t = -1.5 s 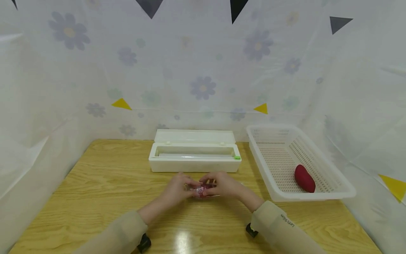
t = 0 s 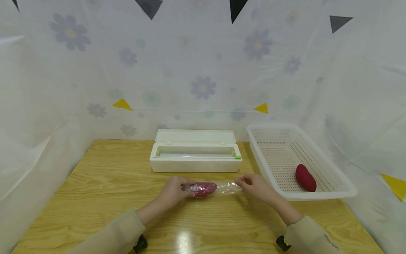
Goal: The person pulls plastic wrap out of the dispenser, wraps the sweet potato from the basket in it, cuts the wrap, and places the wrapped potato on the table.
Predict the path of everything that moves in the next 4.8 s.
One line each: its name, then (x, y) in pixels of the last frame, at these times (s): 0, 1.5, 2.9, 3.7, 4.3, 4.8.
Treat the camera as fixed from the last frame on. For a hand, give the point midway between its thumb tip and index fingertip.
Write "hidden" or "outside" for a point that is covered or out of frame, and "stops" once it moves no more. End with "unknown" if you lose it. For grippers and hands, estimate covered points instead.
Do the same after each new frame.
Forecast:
right hand: (237, 182) (210, 180) (202, 187) (201, 186) (210, 188) (210, 189)

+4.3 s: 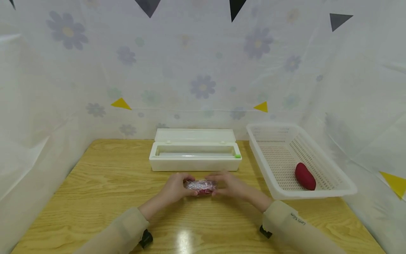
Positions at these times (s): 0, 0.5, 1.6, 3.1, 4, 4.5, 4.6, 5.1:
plastic-wrapped purple sweet potato: (200, 187) (201, 187) (199, 194) (160, 176) (126, 171) stops
left hand: (199, 187) (199, 187) (201, 187) (163, 179) (127, 174) (126, 172) stops
right hand: (210, 187) (210, 188) (212, 189) (211, 155) (203, 151) stops

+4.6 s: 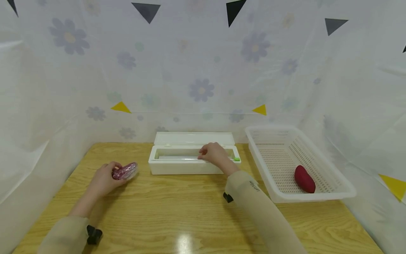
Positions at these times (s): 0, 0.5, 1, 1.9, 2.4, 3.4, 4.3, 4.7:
plastic-wrapped purple sweet potato: (125, 171) (123, 173) (121, 175) (114, 179) stops
left hand: (125, 175) (126, 174) (144, 159) (193, 149) (187, 154) (178, 154) (167, 154) (166, 154)
right hand: (200, 156) (201, 156) (201, 153) (199, 151) (200, 151) (217, 154) (229, 155) (231, 153)

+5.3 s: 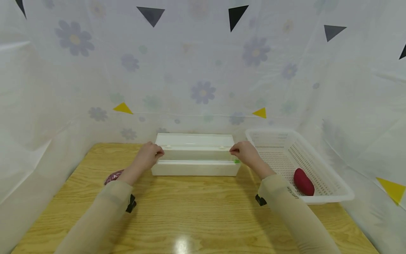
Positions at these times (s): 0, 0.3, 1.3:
left hand: (165, 155) (164, 153) (160, 147)

